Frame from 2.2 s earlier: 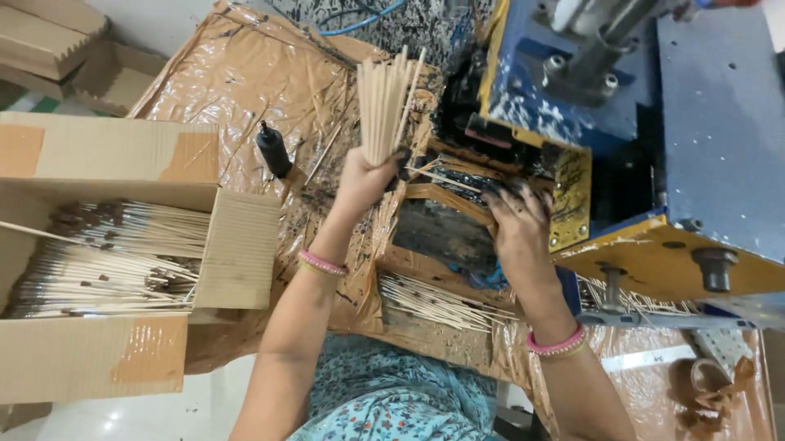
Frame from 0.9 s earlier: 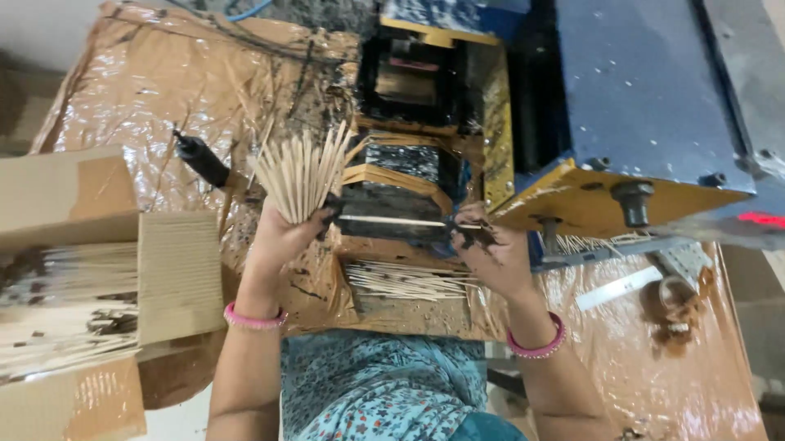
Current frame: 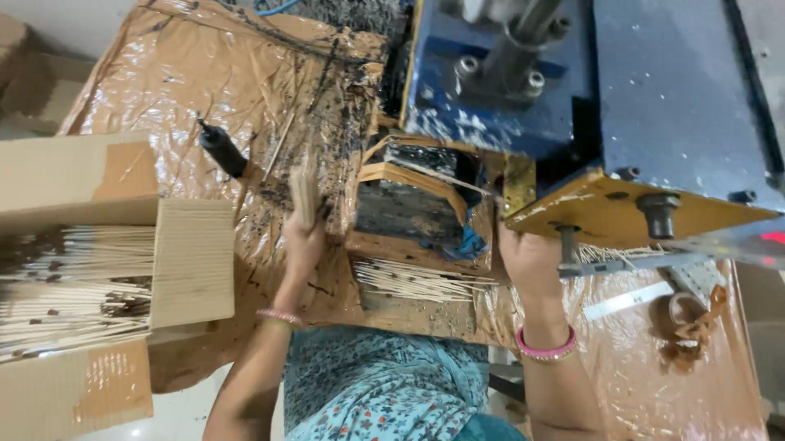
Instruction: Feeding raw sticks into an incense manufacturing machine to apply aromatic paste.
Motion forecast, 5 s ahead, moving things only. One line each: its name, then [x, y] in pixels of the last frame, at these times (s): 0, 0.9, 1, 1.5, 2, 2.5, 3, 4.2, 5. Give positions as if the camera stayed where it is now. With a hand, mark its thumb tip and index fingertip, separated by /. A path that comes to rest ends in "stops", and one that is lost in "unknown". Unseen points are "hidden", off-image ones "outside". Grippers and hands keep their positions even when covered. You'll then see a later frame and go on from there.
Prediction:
bundle of wooden sticks: [304, 196] [328, 98] [336, 97] [309, 130] [393, 256] [337, 94] [315, 117] [338, 91] [286, 214]
thin wooden stick: hidden hidden hidden hidden [440, 264] [410, 158] [408, 155] hidden hidden
left hand: [323, 212]/[325, 203] [350, 150]/[354, 147] [360, 149]/[364, 144] [342, 172]/[348, 171] [370, 272]/[377, 265] [355, 146]/[360, 141] [340, 167]/[343, 157] [359, 141]/[360, 144] [321, 244]/[326, 239]
right hand: [511, 214]/[506, 201] [463, 186]/[449, 174] [472, 187]/[459, 171] [490, 201]/[484, 186] [489, 261]/[491, 245] [472, 183]/[457, 165] [480, 191]/[475, 182] [479, 197]/[469, 167] [560, 271]/[568, 258]

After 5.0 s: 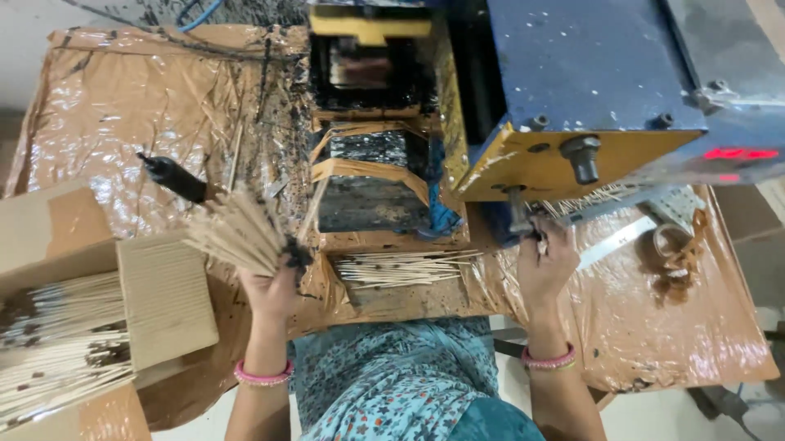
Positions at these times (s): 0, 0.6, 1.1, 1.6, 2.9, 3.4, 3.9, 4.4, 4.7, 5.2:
bundle of wooden sticks: [245, 235] [273, 99] [271, 99] [285, 234] [253, 256] [284, 205] [265, 100] [258, 249] [332, 263] [254, 95]
thin wooden stick: [313, 211] [361, 348] stops
thin wooden stick: hidden hidden hidden hidden hidden [368, 225] [334, 144] hidden hidden hidden
thin wooden stick: hidden hidden hidden hidden hidden hidden hidden hidden [375, 245] [350, 147]
left hand: [289, 256]/[293, 251] [301, 150]/[306, 152] [305, 146]/[309, 149] [301, 256]/[309, 250] [278, 269]/[278, 255] [307, 235]/[310, 223] [303, 140]/[307, 142] [284, 262]/[282, 247] [321, 280]/[323, 272] [288, 139]/[295, 137]
right hand: [531, 232]/[535, 218] [418, 157]/[401, 149] [431, 161]/[420, 147] [440, 265]/[432, 248] [531, 210]/[530, 202] [426, 219]/[420, 206] [431, 173]/[425, 152] [512, 196]/[514, 191] [452, 249]/[454, 219] [406, 156]/[389, 135]

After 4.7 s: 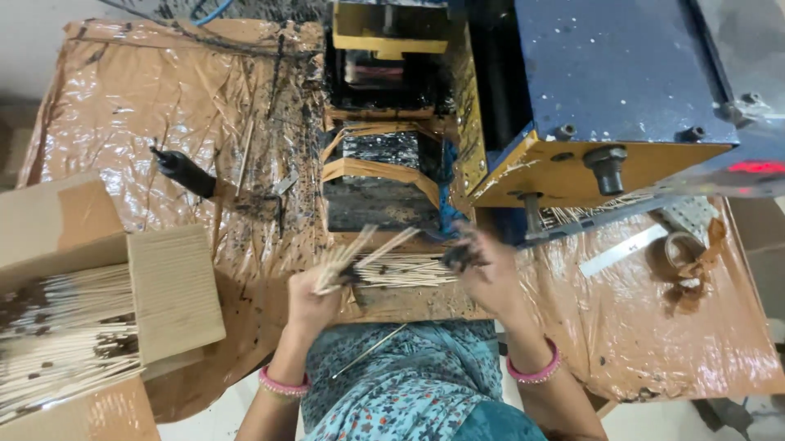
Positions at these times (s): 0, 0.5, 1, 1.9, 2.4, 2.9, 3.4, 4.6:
bundle of wooden sticks: [343, 263] [274, 95] [249, 129] [280, 104] [281, 105] [252, 284] [257, 120] [370, 251]
thin wooden stick: [386, 246] [366, 149] [372, 156] hidden hidden hidden hidden hidden
thin wooden stick: hidden hidden hidden [379, 148] [341, 145] hidden hidden hidden
left hand: [331, 280]/[334, 272] [305, 140]/[312, 137] [292, 156]/[298, 169] [318, 145]/[319, 149] [320, 143]/[321, 151] [290, 272]/[296, 266] [299, 161]/[305, 165] [355, 258]/[352, 258]
right hand: [464, 254]/[468, 224] [422, 160]/[406, 139] [433, 172]/[417, 159] [443, 182]/[432, 153] [446, 160]/[443, 137] [544, 231]/[549, 217] [427, 182]/[412, 166] [457, 249]/[452, 225]

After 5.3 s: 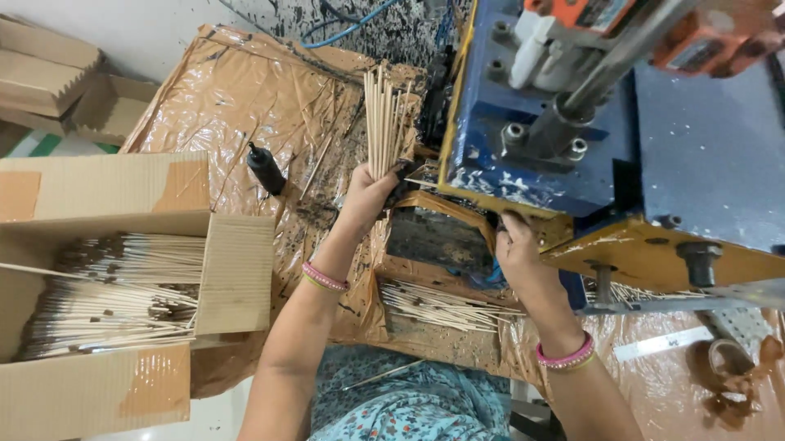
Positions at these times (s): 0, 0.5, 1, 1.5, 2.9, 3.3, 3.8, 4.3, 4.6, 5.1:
bundle of wooden sticks: [384, 126] [319, 264] [405, 272] [380, 119] [377, 123] [377, 122] [307, 272] [356, 174] [383, 116] [329, 144]
thin wooden stick: hidden hidden [460, 282] [444, 186] hidden hidden hidden hidden hidden hidden
thin wooden stick: hidden hidden hidden hidden hidden hidden hidden [418, 231] [443, 183] [466, 201]
left hand: [397, 173]/[400, 178] [337, 269]/[338, 267] [394, 294]/[389, 287] [398, 162]/[397, 171] [389, 172]/[390, 175] [393, 173]/[392, 182] [331, 284]/[334, 272] [363, 219]/[370, 221] [395, 158]/[392, 170] [357, 187]/[361, 191]
right hand: [506, 226]/[497, 205] [594, 283]/[593, 279] [481, 293]/[482, 277] [505, 227]/[494, 200] [502, 215]/[487, 195] [502, 218]/[499, 215] [598, 311]/[613, 293] [483, 253]/[483, 237] [499, 220]/[488, 200] [537, 242]/[538, 237]

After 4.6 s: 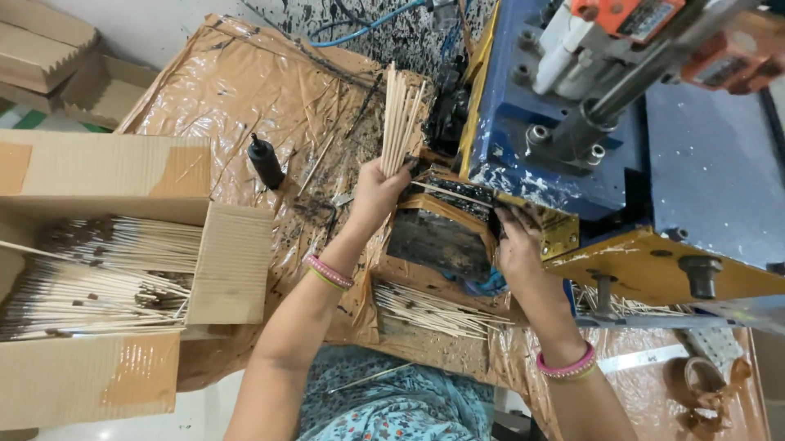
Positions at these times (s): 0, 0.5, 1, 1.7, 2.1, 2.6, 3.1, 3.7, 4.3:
bundle of wooden sticks: [399, 125] [343, 147] [432, 279] [381, 127] [321, 247] [397, 237] [386, 122] [310, 208] [366, 152]
thin wooden stick: [453, 194] [474, 212] hidden hidden hidden hidden hidden hidden hidden
thin wooden stick: hidden hidden [471, 294] [425, 183] hidden hidden hidden hidden hidden
thin wooden stick: hidden hidden hidden hidden hidden [448, 267] [453, 189] hidden hidden
left hand: [407, 166]/[403, 178] [367, 191]/[371, 196] [402, 297]/[402, 296] [404, 170]/[404, 179] [330, 265]/[334, 242] [385, 263]/[390, 265] [404, 168]/[406, 175] [337, 233]/[346, 238] [376, 200]/[381, 207]
right hand: [504, 232]/[494, 212] [541, 256]/[542, 251] [493, 303]/[495, 288] [499, 230]/[499, 219] [594, 278]/[599, 267] [491, 278]/[492, 266] [507, 233]/[498, 207] [601, 301]/[605, 293] [498, 245]/[490, 229]

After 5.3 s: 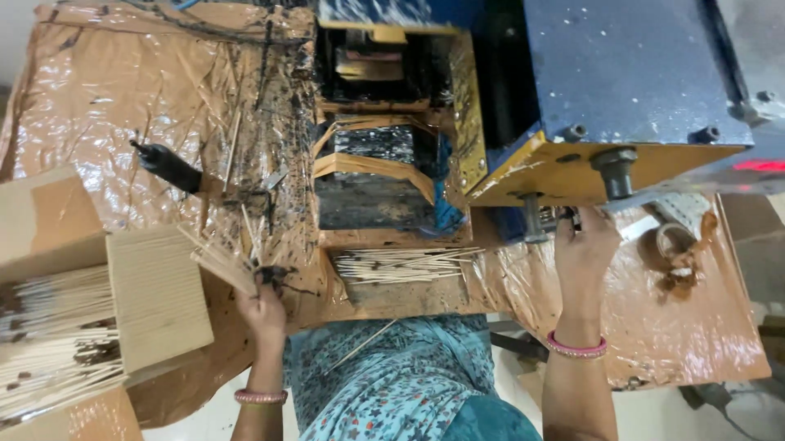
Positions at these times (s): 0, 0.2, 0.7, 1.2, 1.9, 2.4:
bundle of wooden sticks: [229, 261] [354, 265] [261, 90] [263, 101] [239, 223] hidden
left hand: [267, 280]/[268, 265] [324, 286]/[330, 279] [299, 151]/[305, 158] [303, 141]/[314, 149] [288, 251]/[292, 240] [277, 268]/[271, 266]
right hand: [558, 219]/[563, 204] [479, 256]/[479, 229] [425, 164]/[409, 153] [438, 157]/[429, 151] [431, 271]/[435, 241] [303, 250]/[281, 229]

